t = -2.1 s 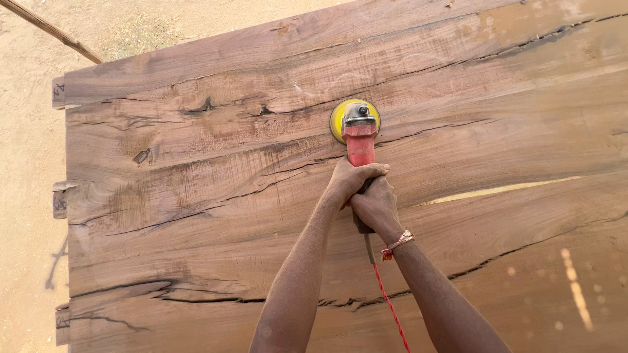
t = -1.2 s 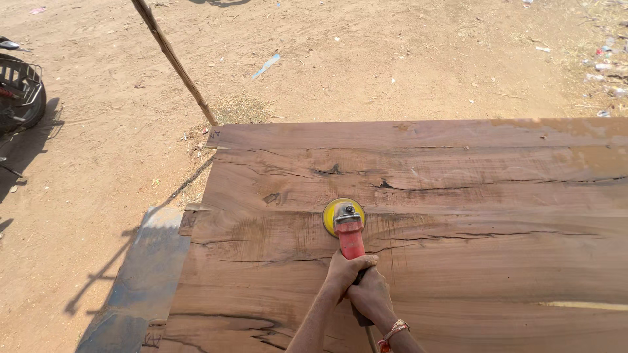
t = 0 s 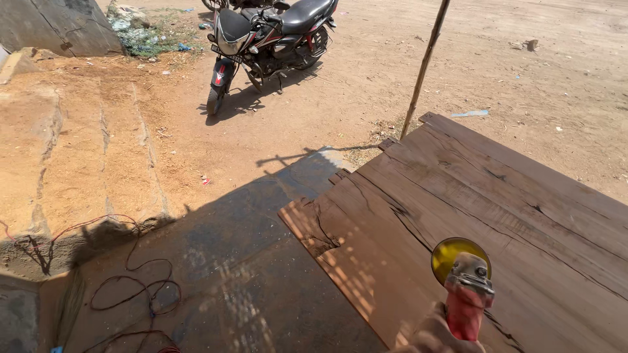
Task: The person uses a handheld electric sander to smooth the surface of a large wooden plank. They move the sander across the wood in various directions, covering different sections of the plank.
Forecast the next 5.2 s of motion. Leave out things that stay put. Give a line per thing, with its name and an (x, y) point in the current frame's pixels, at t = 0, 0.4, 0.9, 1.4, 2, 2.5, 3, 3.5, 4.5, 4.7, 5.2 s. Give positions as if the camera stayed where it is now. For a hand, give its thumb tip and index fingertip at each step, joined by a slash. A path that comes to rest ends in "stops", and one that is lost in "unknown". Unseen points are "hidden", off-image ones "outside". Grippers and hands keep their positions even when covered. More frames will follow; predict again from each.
red electric sander with yellow disc: (466, 291) (343, 250) (273, 190) (290, 130) (346, 117) (398, 114) (417, 128) (430, 117) (427, 119) stops
left hand: (497, 329)/(471, 304) (349, 286)/(338, 271) (280, 214)/(274, 207) (293, 145)/(289, 144) (331, 120)/(332, 123) (383, 112)/(385, 119) (399, 117)/(404, 127) (417, 105)/(417, 116) (411, 105)/(413, 117) (407, 104)/(410, 117) (405, 105)/(410, 117)
right hand: (426, 308)/(443, 306) (330, 300)/(348, 298) (258, 234)/(272, 233) (268, 155)/(280, 159) (316, 123)/(326, 134) (368, 112)/(375, 123) (388, 118)/(390, 129) (403, 109)/(404, 118) (402, 109)/(403, 119) (399, 107)/(400, 116) (398, 106)/(399, 115)

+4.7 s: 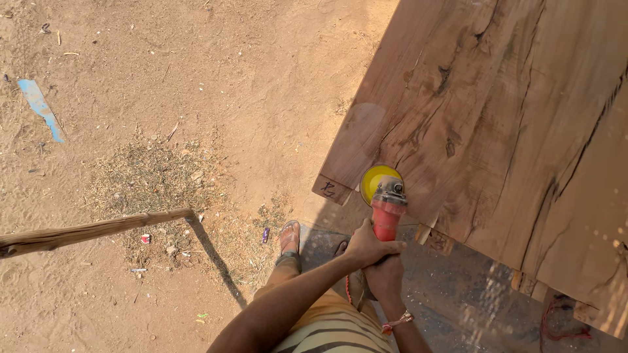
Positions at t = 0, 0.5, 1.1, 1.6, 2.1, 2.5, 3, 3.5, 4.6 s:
red electric sander with yellow disc: (387, 205) (384, 206) (432, 242) (435, 247) (457, 256) (519, 292) (359, 172) (466, 233) (440, 181)
left hand: (401, 245)/(374, 227) (395, 247)/(367, 225) (445, 288)/(414, 262) (447, 292)/(418, 264) (480, 299)/(448, 277) (522, 337)/(485, 300) (395, 201)/(382, 201) (480, 277)/(445, 252) (457, 218)/(431, 204)
right hand: (359, 254)/(376, 244) (353, 256)/(371, 248) (399, 285)/(415, 282) (401, 289)/(416, 286) (433, 302)/(447, 297) (473, 317)/(474, 319) (367, 229)/(378, 209) (433, 271)/(446, 272) (413, 222)/(429, 222)

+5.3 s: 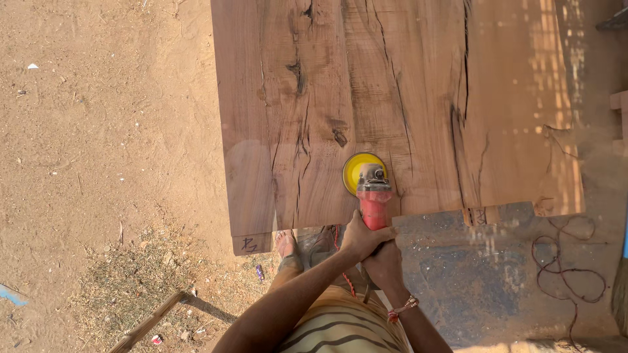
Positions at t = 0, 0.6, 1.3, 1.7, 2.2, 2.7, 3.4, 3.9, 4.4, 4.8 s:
red electric sander with yellow disc: (372, 193) (396, 190) (364, 205) (395, 216) (401, 223) (447, 227) (468, 226) (400, 231) (457, 205) (353, 202)
left hand: (394, 232)/(369, 215) (423, 225)/(395, 213) (398, 237)/(375, 228) (427, 251)/(400, 239) (431, 263)/(403, 248) (472, 270)/(439, 251) (476, 271)/(446, 246) (432, 267)/(407, 253) (473, 246)/(445, 227) (378, 241)/(364, 223)
right hand: (358, 247)/(370, 236) (386, 241)/(401, 230) (366, 259)/(378, 246) (392, 271)/(405, 256) (392, 278)/(405, 267) (427, 275)/(439, 270) (430, 265)/(436, 268) (392, 279)/(405, 267) (424, 248)/(437, 247) (336, 242)/(351, 231)

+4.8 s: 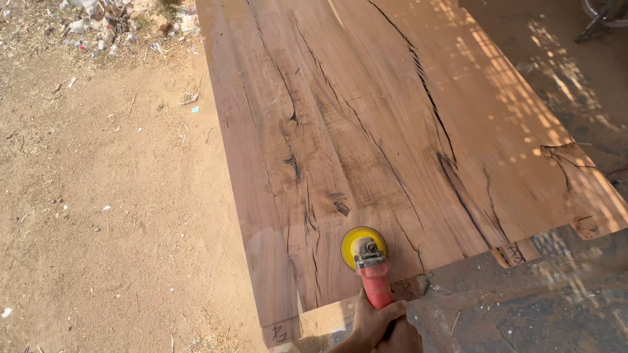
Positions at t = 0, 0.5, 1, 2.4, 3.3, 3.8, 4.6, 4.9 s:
red electric sander with yellow disc: (372, 268) (236, 272) (198, 194) (235, 143) (262, 238) (239, 213) (213, 146) (226, 220)
left hand: (404, 304)/(388, 287) (248, 313)/(242, 300) (195, 231)/(197, 222) (204, 156)/(219, 157) (216, 253)/(234, 249) (192, 226)/(214, 222) (177, 152)/(196, 154) (170, 217)/(201, 215)
right hand: (368, 314)/(382, 299) (234, 331)/(254, 310) (177, 248)/(196, 241) (192, 154)/(203, 166) (215, 246)/(219, 257) (191, 210)/(202, 226) (172, 162)/(187, 169) (183, 225)/(190, 235)

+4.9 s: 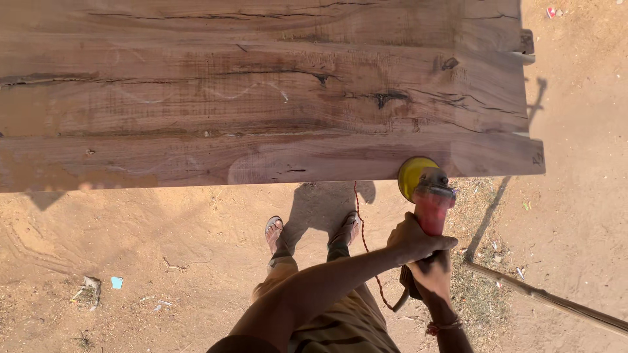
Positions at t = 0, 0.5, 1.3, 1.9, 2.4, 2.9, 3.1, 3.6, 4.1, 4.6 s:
red electric sander with yellow disc: (430, 196) (286, 194) (459, 202) (392, 187) (390, 176) (471, 178) (504, 184) (406, 183) (503, 191) (215, 160)
left hand: (453, 245)/(417, 225) (332, 217)/(322, 217) (497, 245)/(461, 236) (433, 221)/(411, 216) (428, 206)/(404, 204) (506, 218)/(463, 207) (526, 229)/(495, 221) (455, 209)/(428, 207) (529, 233)/(486, 218) (266, 175)/(266, 182)
right hand: (403, 256)/(418, 248) (311, 251)/(319, 221) (448, 254)/(453, 251) (395, 247)/(404, 227) (393, 231)/(403, 213) (459, 232)/(465, 230) (476, 229)/(481, 225) (420, 238)/(428, 217) (472, 240)/(480, 236) (253, 209)/(265, 185)

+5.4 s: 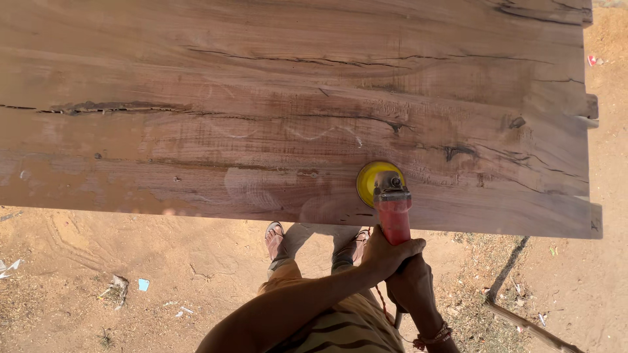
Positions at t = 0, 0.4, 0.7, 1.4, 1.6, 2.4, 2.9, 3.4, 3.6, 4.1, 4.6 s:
red electric sander with yellow disc: (390, 200) (445, 201) (478, 206) (335, 199) (250, 197) (391, 205) (244, 209) (374, 210) (393, 217) (179, 217) (325, 228)
left hand: (422, 244)/(398, 235) (476, 245)/(442, 234) (511, 251)/(472, 238) (371, 232)/(358, 229) (294, 219)/(291, 222) (403, 255)/(382, 237) (287, 234)/(283, 238) (404, 256)/(378, 241) (412, 268)/(384, 249) (221, 249)/(221, 245) (333, 284)/(317, 263)
right hand: (386, 261)/(403, 251) (430, 259)/(447, 250) (461, 259)/(476, 253) (342, 260)/(353, 247) (282, 255)/(291, 235) (363, 264)/(378, 254) (272, 269)/(281, 251) (369, 271)/(384, 260) (370, 275)/(387, 265) (214, 274)/(226, 250) (314, 279)/(322, 269)

